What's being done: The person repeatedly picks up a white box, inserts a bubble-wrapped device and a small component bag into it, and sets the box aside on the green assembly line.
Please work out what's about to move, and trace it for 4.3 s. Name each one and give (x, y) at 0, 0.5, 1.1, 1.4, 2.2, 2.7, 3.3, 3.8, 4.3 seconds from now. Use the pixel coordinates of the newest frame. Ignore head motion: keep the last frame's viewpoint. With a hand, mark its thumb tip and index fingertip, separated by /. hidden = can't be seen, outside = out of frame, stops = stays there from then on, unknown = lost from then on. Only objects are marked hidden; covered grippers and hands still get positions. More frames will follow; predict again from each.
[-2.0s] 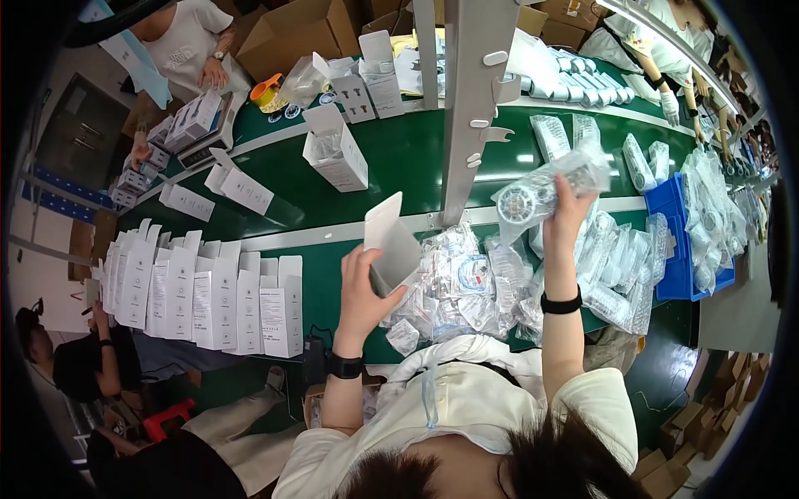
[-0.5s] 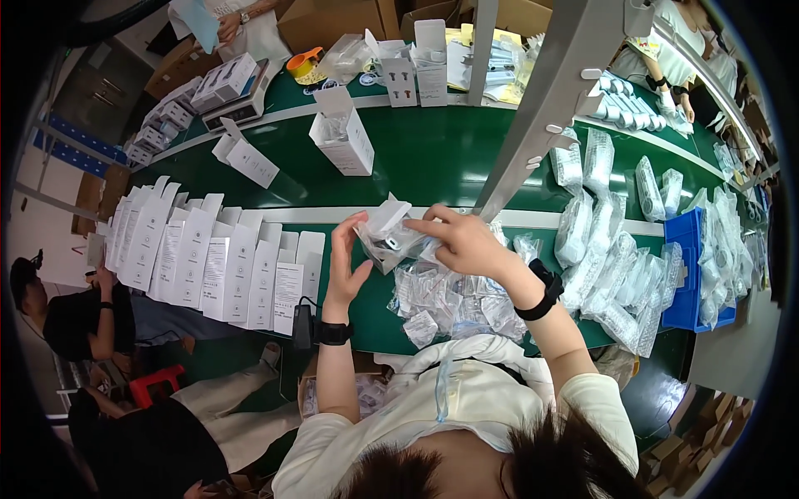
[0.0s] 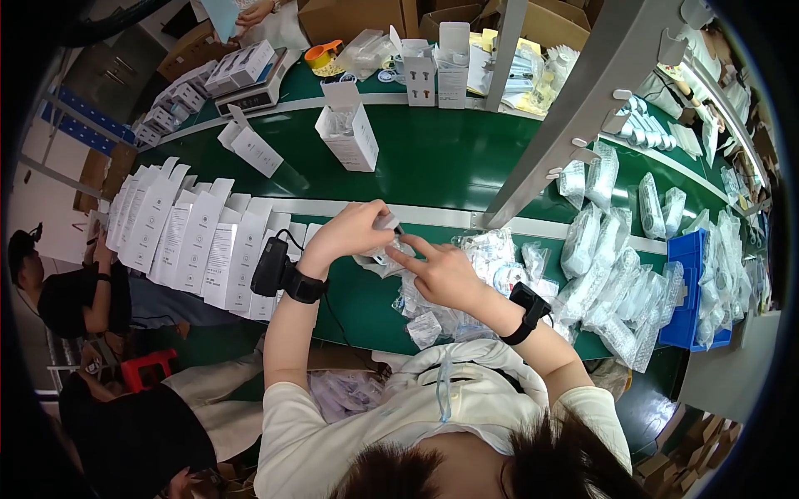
white product box: (381, 249) (381, 237) (369, 236) (377, 232) (436, 131) stops
white product box: (300, 277) (300, 277) (300, 277) (300, 277) (382, 283) (393, 258) (392, 245) (436, 236) (466, 262)
bubble-wrapped device: hidden hidden hidden hidden (578, 162) (578, 162) (578, 190) (570, 192) (601, 230)
small component bag: hidden (446, 207) (375, 238) (384, 242) hidden hidden hidden hidden hidden
left hand: (389, 227)/(385, 216) (365, 236)/(343, 209) (362, 236)/(362, 236) (339, 244)/(325, 230) (385, 279)/(362, 244) (396, 266)/(378, 240) (370, 244)/(352, 225) (441, 268)/(402, 212) (476, 280)/(443, 231)
right hand: (422, 274)/(393, 254) (447, 212)/(461, 179) (385, 270)/(383, 262) (390, 266)/(379, 236) (420, 229)/(431, 194) (512, 147)/(523, 138) (572, 190)/(587, 185) (559, 180)/(584, 167) (561, 202)/(588, 183)

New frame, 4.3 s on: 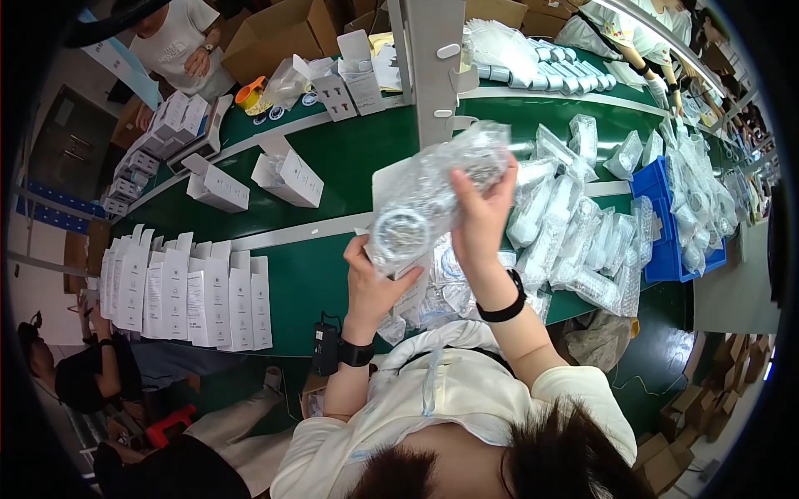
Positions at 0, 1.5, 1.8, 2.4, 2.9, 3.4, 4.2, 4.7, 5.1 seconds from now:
white product box: (399, 256) (321, 247) (321, 241) (317, 246) (312, 246) (346, 135) (344, 149) stops
white product box: hidden hidden hidden hidden (210, 300) (296, 267) (364, 287) (352, 241) (361, 247)
bubble-wrapped device: (437, 197) (296, 251) hidden hidden hidden hidden hidden hidden hidden
bubble-wrapped device: hidden hidden hidden hidden hidden hidden (503, 191) (495, 213) (404, 201)
small component bag: hidden (370, 242) (321, 255) (316, 266) (322, 251) (350, 142) hidden hidden hidden
left hand: (416, 270)/(369, 233) (320, 251)/(314, 249) (314, 242)/(308, 244) (315, 256)/(309, 257) (231, 287)/(195, 264) (298, 285)/(269, 252) (361, 279)/(358, 249) (360, 263)/(335, 224) (379, 274)/(346, 240)
right hand: (460, 176)/(491, 148) (389, 252)/(387, 243) (340, 267)/(327, 263) (337, 261)/(329, 258) (339, 268)/(329, 222) (346, 173)/(381, 127) (478, 175)/(503, 161) (508, 208)/(536, 188) (415, 200)/(461, 182)

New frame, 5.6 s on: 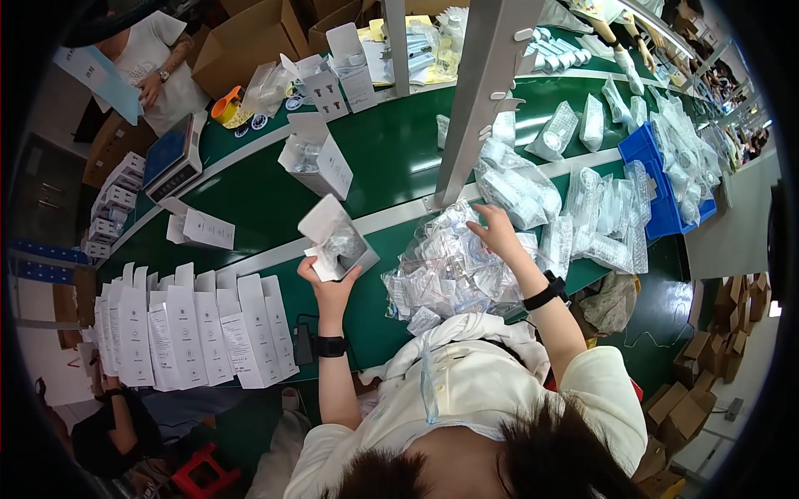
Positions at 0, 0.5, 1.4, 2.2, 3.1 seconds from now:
white product box: (337, 241) (336, 246) (334, 246) (348, 146) (268, 185)
white product box: hidden hidden hidden (350, 282) (329, 261)
bubble-wrapped device: hidden (420, 146) (420, 146) (420, 146) (399, 182)
small component bag: hidden (466, 215) (339, 250) (349, 146) hidden
left hand: (359, 269)/(314, 258) (344, 264)/(326, 251) (318, 258)/(303, 247) (368, 287)/(345, 258) (337, 276)/(305, 257)
right hand: (466, 220)/(470, 204) (467, 212)/(463, 203) (369, 277)/(344, 257) (366, 168)/(376, 127) (393, 172)/(433, 127)

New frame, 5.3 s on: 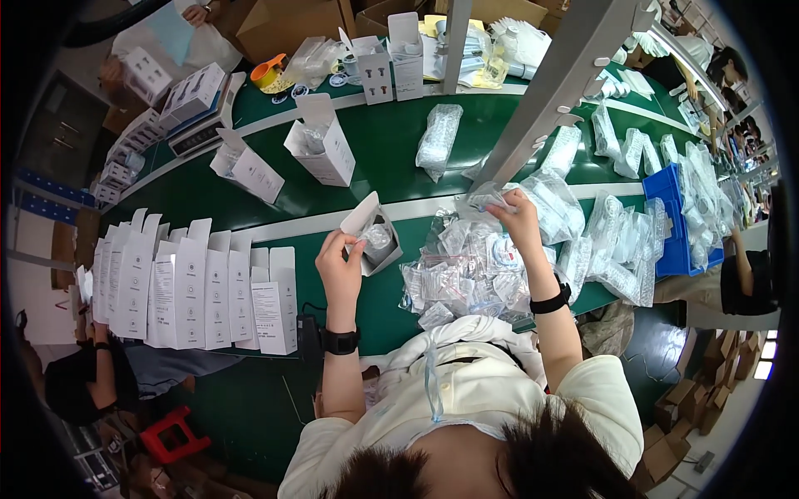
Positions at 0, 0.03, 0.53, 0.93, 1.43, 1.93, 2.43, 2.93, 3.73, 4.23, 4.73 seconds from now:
white product box: (372, 237) (371, 237) (371, 236) (363, 234) (346, 140) (348, 113) stops
bubble-wrapped device: (438, 137) (438, 137) (438, 137) (438, 137) (438, 137) (438, 137) (415, 171) (587, 204) (586, 215) (586, 215) hidden
bubble-wrapped device: hidden hidden (479, 153) (479, 153) (479, 153) (479, 153) (488, 153) (651, 231) (634, 231) hidden hidden
bubble-wrapped device: hidden hidden (549, 148) (549, 148) (549, 148) (549, 148) (549, 148) (549, 148) (559, 151) (611, 234) (611, 234)
bubble-wrapped device: hidden hidden hidden hidden (624, 149) (624, 149) (624, 149) (624, 149) (645, 168) (624, 247) (624, 247)
bubble-wrapped device: hidden hidden hidden hidden (598, 128) (598, 128) (598, 128) (598, 128) (598, 128) (566, 121) (607, 174)
bubble-wrapped device: hidden hidden hidden hidden (648, 148) (648, 148) (648, 148) (648, 148) (648, 148) (613, 143) (652, 211)
small component bag: (489, 200) (488, 198) (441, 194) (368, 240) (346, 146) hidden hidden hidden hidden hidden hidden
left hand: (362, 242)/(353, 243) (362, 242)/(352, 243) (359, 237)/(351, 239) (354, 238)/(348, 238) (323, 141)/(320, 145) (381, 128)/(375, 108) (392, 184)/(381, 163) (584, 234)/(573, 203) (545, 166)/(528, 165) (557, 150)/(545, 129) (593, 207)/(588, 184)
right hand: (495, 207)/(499, 190) (493, 207)/(497, 190) (452, 201)/(454, 187) (386, 274)/(368, 258) (383, 199)/(390, 159) (525, 211)/(521, 197) (476, 161)/(471, 152) (635, 241)/(644, 248) (637, 194)/(640, 170) (605, 163)/(614, 145) (654, 233)/(659, 211)

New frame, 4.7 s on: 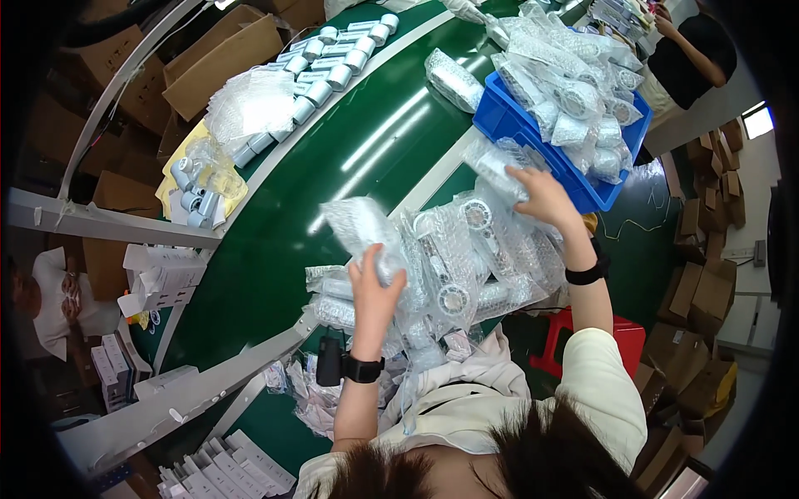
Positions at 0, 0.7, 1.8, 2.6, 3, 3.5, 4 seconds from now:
white product box: hidden hidden hidden (217, 476) (251, 452) (247, 453) (227, 448)
bubble-wrapped device: (368, 237) (386, 237) hidden hidden hidden hidden hidden
bubble-wrapped device: (499, 168) (495, 184) hidden hidden hidden hidden hidden
bubble-wrapped device: (454, 81) (454, 81) (398, 108) (267, 483) (265, 468) (235, 457) (234, 449)
left hand: (389, 273)/(368, 248) (379, 286)/(351, 270) (321, 418)/(303, 412) (249, 474)/(212, 479) (276, 436)/(242, 425) (288, 436)/(254, 438) (262, 432)/(235, 438)
right hand: (517, 199)/(508, 165) (533, 198)/(557, 185) (391, 103)/(388, 72) (270, 446)/(253, 415) (267, 434)/(254, 409) (244, 422)/(254, 396) (271, 366)/(266, 358)

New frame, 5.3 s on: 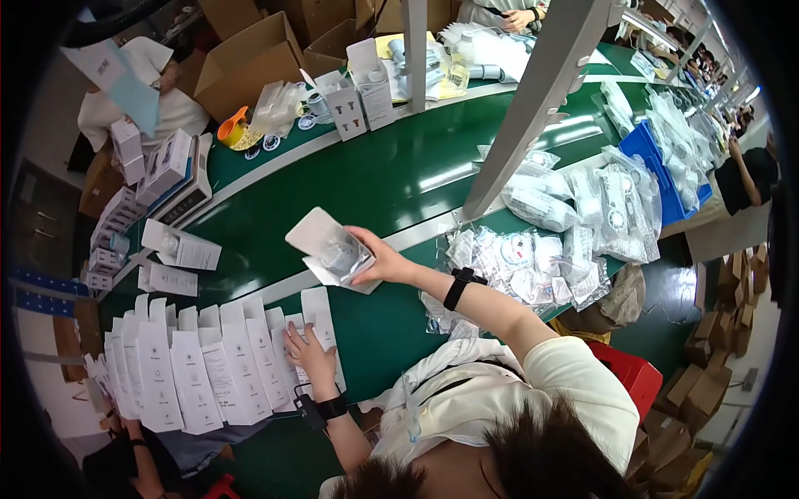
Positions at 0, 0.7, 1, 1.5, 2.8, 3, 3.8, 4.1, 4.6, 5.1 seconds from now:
white product box: (335, 249) (281, 214) stops
white product box: (318, 337) (358, 301) (364, 273) (394, 249) (383, 277) (383, 277) (375, 278) (380, 280) (379, 155) (358, 171)
white product box: hidden hidden hidden hidden hidden hidden (221, 380) (220, 371) (368, 285) (393, 295)
bubble-wrapped device: hidden (492, 165) (476, 177) (561, 155) (386, 276) hidden hidden hidden hidden hidden
small component bag: hidden hidden hidden hidden (446, 233) (414, 262) (378, 285) (384, 284) hidden hidden
left hand: (332, 349)/(306, 325) (365, 307)/(339, 293) (378, 296)/(336, 273) (408, 283)/(381, 254) (382, 295)/(374, 294) (369, 287)/(363, 286) (362, 289)/(358, 286) (252, 362)/(205, 343) (376, 317)/(338, 284) (392, 291)/(371, 260)
right hand: (353, 281)/(347, 221) (527, 177)/(525, 173) (490, 158)/(482, 147) (563, 141)/(577, 127) (452, 243)/(454, 219) (418, 268)/(431, 249) (399, 316)/(385, 298) (397, 307)/(385, 240) (379, 190)/(404, 141) (529, 196)/(523, 178)

